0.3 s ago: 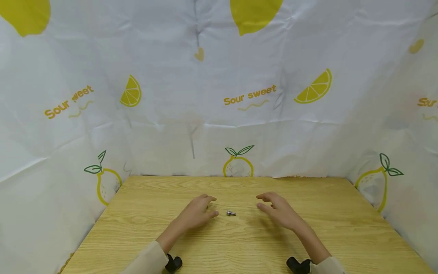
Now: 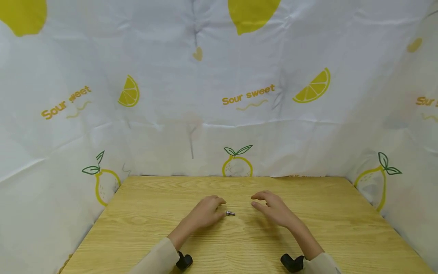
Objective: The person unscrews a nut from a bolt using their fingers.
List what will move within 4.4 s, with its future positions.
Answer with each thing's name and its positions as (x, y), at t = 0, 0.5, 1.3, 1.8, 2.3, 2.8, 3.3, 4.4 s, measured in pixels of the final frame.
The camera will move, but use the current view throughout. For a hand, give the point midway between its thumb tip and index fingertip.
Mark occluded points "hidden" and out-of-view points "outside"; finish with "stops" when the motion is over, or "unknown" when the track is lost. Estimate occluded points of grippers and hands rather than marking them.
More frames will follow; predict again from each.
small silver bolt: (231, 214) (231, 213) (233, 209) (232, 197) (235, 194) (236, 192) (237, 194) (237, 196)
small silver nut: (229, 213) (230, 213) (233, 209) (231, 197) (234, 194) (237, 192) (238, 194) (239, 195)
left hand: (231, 210) (236, 217) (239, 212) (237, 198) (239, 195) (243, 194) (245, 196) (242, 199)
right hand: (257, 202) (256, 203) (253, 201) (248, 195) (244, 188) (242, 192) stops

